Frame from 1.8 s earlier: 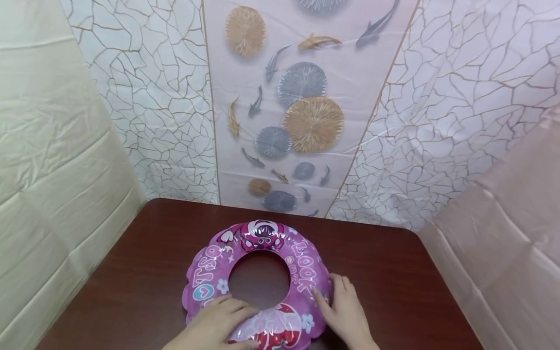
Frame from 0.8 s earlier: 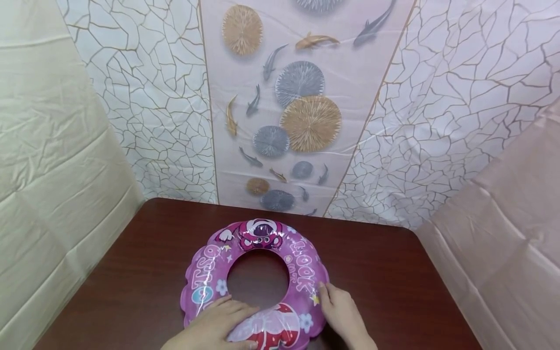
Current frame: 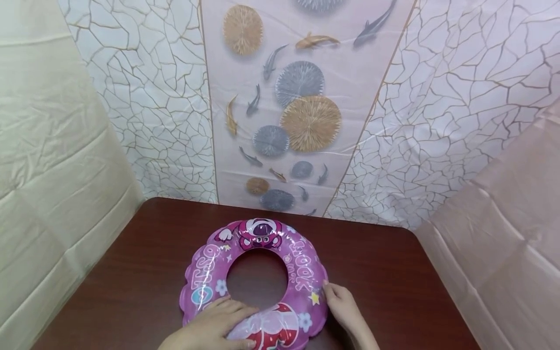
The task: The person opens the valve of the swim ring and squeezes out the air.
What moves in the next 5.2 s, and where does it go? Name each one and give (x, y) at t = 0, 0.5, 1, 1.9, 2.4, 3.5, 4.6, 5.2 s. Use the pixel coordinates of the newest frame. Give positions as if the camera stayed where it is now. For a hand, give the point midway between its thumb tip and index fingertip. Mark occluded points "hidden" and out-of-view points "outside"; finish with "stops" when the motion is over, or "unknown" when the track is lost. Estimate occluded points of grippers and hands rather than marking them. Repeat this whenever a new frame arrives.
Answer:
left hand: (263, 323) (264, 324) (277, 327) (282, 332) stops
right hand: (330, 288) (323, 287) (325, 282) (316, 287) (315, 290) stops

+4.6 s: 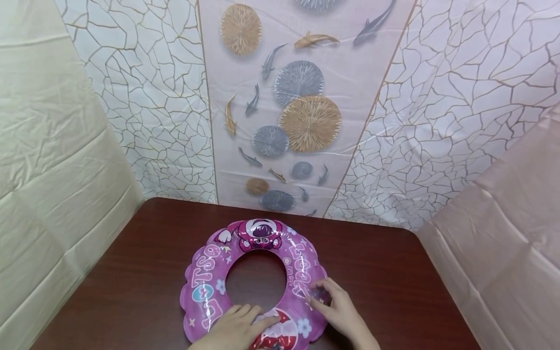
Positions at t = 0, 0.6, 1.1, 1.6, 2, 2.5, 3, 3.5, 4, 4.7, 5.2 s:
left hand: (282, 334) (282, 335) (282, 333) (282, 333) (282, 333) (282, 333) (281, 334) (281, 334) (282, 334) (296, 339) (299, 342)

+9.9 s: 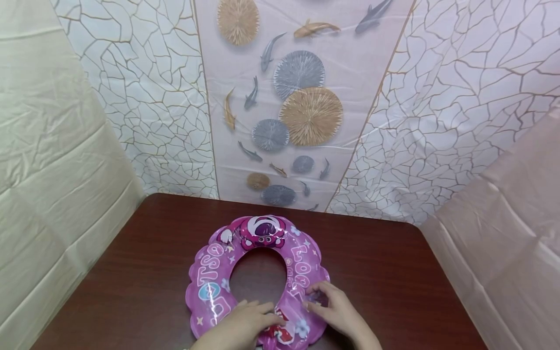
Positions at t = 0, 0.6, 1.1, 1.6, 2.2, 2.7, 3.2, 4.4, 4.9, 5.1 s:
left hand: (288, 337) (289, 337) (288, 336) (285, 328) (269, 310) (247, 302) (262, 291) (266, 298) stops

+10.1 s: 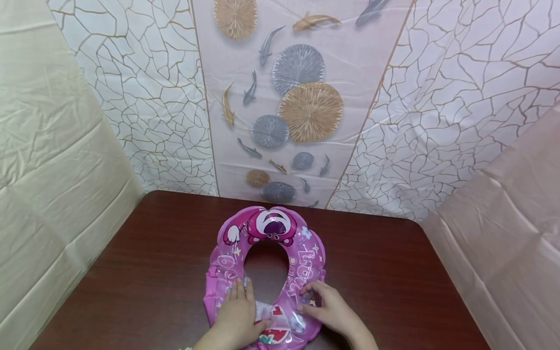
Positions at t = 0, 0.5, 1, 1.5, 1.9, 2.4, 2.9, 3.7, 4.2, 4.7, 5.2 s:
left hand: (267, 298) (260, 286) (254, 280) (260, 281) (265, 285) (264, 289) stops

